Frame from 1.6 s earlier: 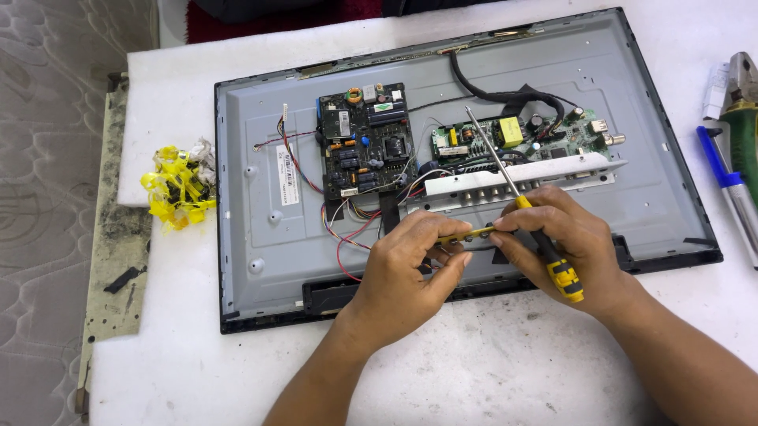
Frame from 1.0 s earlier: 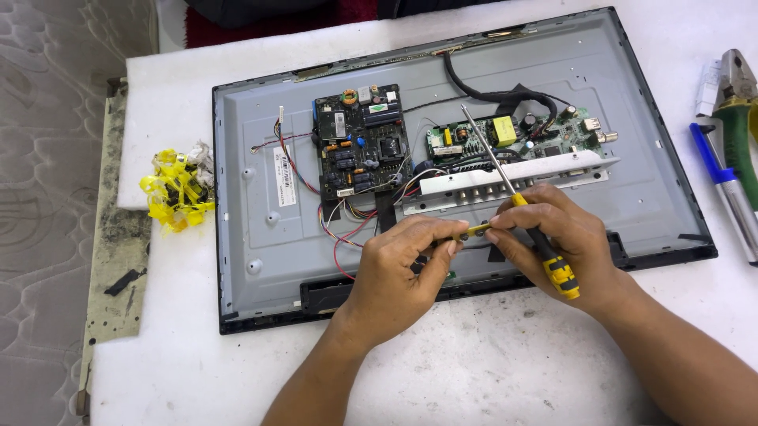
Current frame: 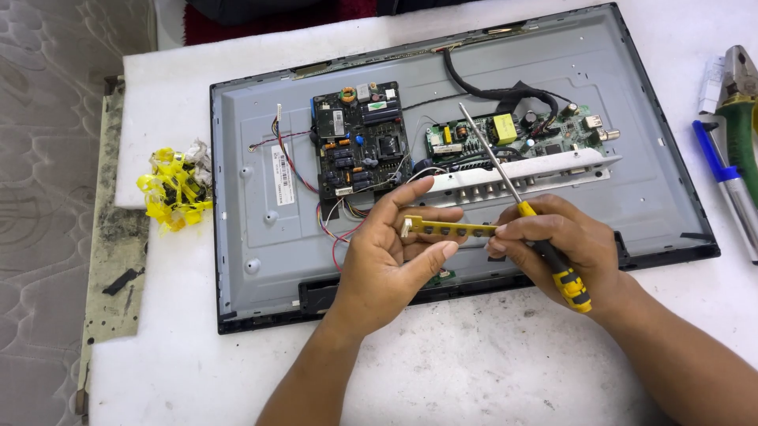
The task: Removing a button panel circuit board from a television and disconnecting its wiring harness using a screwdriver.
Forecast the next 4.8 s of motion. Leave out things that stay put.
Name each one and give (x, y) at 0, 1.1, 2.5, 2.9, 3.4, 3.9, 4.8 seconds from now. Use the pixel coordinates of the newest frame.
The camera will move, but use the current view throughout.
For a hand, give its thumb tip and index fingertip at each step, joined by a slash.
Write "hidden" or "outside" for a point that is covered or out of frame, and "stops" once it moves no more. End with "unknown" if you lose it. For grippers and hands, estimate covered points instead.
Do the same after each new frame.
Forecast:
yellow and black screwdriver: (525, 208) (530, 194) (487, 172) (479, 171) (467, 177) (488, 155) (470, 190)
yellow button panel circuit board: (474, 230) (334, 215) (329, 203) (401, 245) (286, 167) (280, 169) (227, 198)
wiring harness with white connector: (291, 164) (291, 164) (291, 164) (291, 164) (291, 164) (295, 175) (282, 188)
left hand: (452, 248)/(433, 184) (295, 174)/(346, 183) (352, 221)/(348, 206) (406, 266)/(398, 247) (299, 178)/(282, 149) (293, 176)/(282, 148) (253, 189)/(251, 178)
right hand: (493, 248)/(504, 234) (525, 213)/(518, 181) (493, 218)/(482, 178) (489, 218)/(477, 182) (504, 211)/(471, 190) (524, 178)/(506, 161) (482, 205)/(481, 160)

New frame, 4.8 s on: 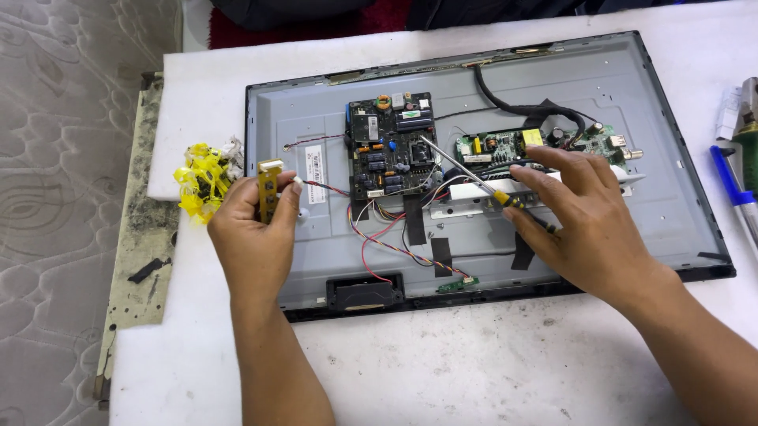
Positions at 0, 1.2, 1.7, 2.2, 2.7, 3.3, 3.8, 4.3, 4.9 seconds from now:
yellow and black screwdriver: (500, 198) (478, 261) stops
yellow button panel circuit board: (268, 193) (317, 178) (313, 169) (312, 169) (324, 172) (324, 175) (327, 183) (351, 212) (334, 260)
wiring harness with white connector: (322, 186) (358, 183) (350, 184) (349, 185) (344, 177) (354, 177) (353, 220) (340, 176) (338, 177)
left hand: (292, 186)/(291, 176) (307, 181)/(335, 171) (310, 174)/(325, 166) (311, 178)/(318, 164) (322, 179)/(326, 165) (323, 183)/(329, 173) (324, 193)/(330, 185) (350, 217)/(352, 213) (350, 215)/(352, 210)
right hand: (509, 214)/(513, 170) (362, 174)/(351, 152) (336, 195)/(339, 189) (339, 199)/(346, 169) (338, 186)/(336, 171) (370, 173)/(368, 150) (378, 234)/(368, 227) (363, 193)/(357, 184) (361, 186)/(354, 179)

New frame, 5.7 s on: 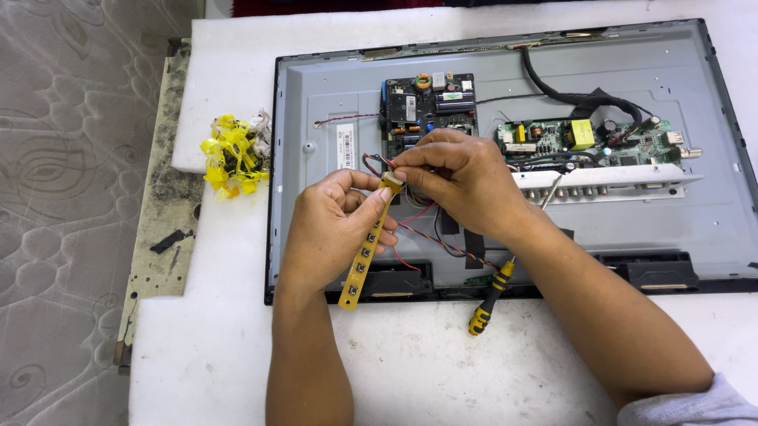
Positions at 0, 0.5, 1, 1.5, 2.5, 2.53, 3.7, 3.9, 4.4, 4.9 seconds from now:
yellow button panel circuit board: (367, 245) (363, 247) (339, 239) (343, 239) (350, 242) stops
wiring harness with white connector: (375, 157) (372, 160) (354, 162) (361, 161) (363, 162) (363, 162) (365, 160) (375, 148) (374, 147) (380, 157)
left hand: (387, 196)/(388, 192) (386, 193)/(386, 193) (360, 179)/(362, 186) (365, 181)/(366, 187) (367, 184)/(372, 189) stops
right hand: (400, 169)/(394, 161) (392, 171)/(387, 165) (377, 176)/(366, 164) (383, 177)/(375, 167) (387, 180)/(381, 173) (387, 180)/(381, 173) (390, 186)/(384, 178) (398, 168)/(389, 162) (408, 162)/(387, 155) (399, 163)/(396, 167)

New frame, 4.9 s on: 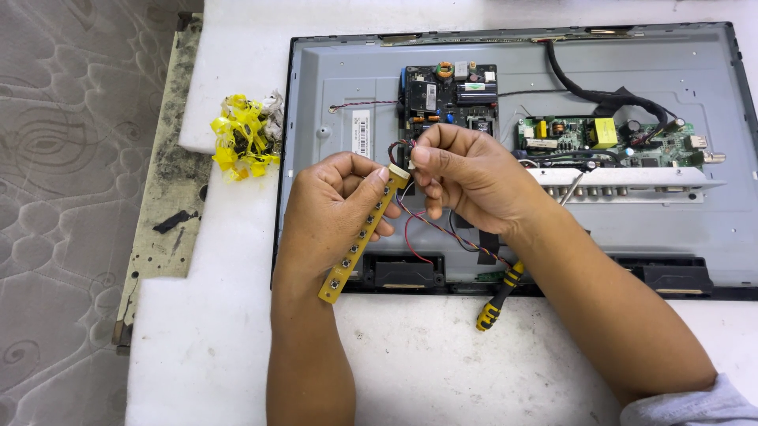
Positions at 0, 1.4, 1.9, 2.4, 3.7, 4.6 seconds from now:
wiring harness with white connector: (399, 146) (397, 140) (392, 142) (389, 144) (385, 152) (384, 155)
right hand: (419, 153)/(414, 156) (409, 149)/(419, 164) (408, 157)/(412, 161) (411, 164)/(402, 156) (405, 160)/(399, 154) (401, 163)/(399, 159)

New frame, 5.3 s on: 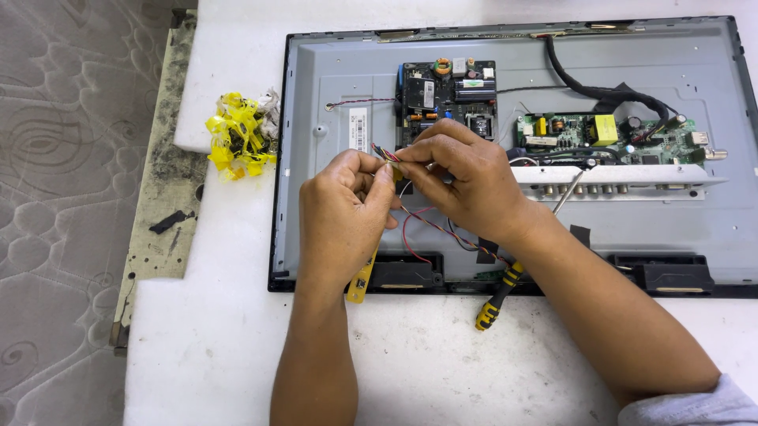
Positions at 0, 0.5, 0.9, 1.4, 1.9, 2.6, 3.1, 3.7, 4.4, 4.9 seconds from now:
yellow button panel circuit board: (374, 246) (373, 247) (384, 221) (391, 173) (391, 178) (374, 176) (388, 174) (387, 175) (377, 226) (375, 226)
wiring harness with white connector: (383, 151) (385, 147) (393, 147) (400, 143) (391, 155) (393, 156) (400, 151) (401, 153) (403, 149) (405, 146)
left hand: (386, 170)/(393, 174) (384, 170)/(388, 165) (394, 171)/(392, 156) (387, 177)/(395, 155) (384, 182)/(394, 166) (369, 182)/(380, 163) (384, 180)/(389, 179) (387, 181)/(390, 180) (392, 172)/(395, 171) (391, 168)/(395, 166)
right hand: (401, 161)/(401, 155) (406, 157)/(402, 150) (410, 149)/(407, 145) (421, 154)/(414, 139) (422, 172)/(396, 168) (403, 174)/(401, 154) (410, 159)/(414, 172) (408, 163)/(414, 168) (410, 158)/(414, 158) (411, 155)/(416, 155)

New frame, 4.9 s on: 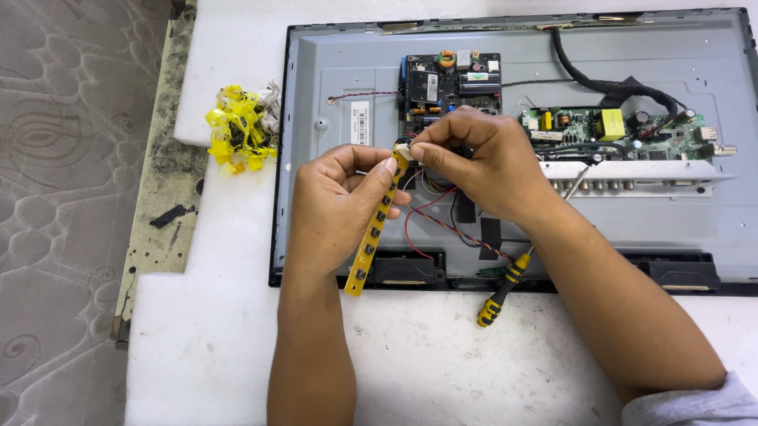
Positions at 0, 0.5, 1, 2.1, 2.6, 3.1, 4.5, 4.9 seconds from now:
yellow button panel circuit board: (377, 222) (377, 227) (379, 228) (389, 177) (390, 174) (382, 214) (356, 150) (354, 167)
wiring harness with white connector: (407, 142) (408, 144) (413, 146) (410, 173) (410, 171) (409, 139) (395, 149) (405, 155)
left hand: (393, 164)/(397, 162) (398, 167)/(403, 164) (399, 172)/(405, 167) (393, 176)/(401, 172) (390, 172)/(401, 166) (387, 156)/(391, 150) (373, 152)/(366, 144) (381, 154)/(380, 147)
right hand: (414, 151)/(419, 151) (418, 156)/(419, 152) (419, 157)/(414, 154) (418, 176)/(405, 155) (417, 170)/(406, 151) (416, 147)/(403, 130) (406, 154)/(386, 131) (400, 164)/(391, 129)

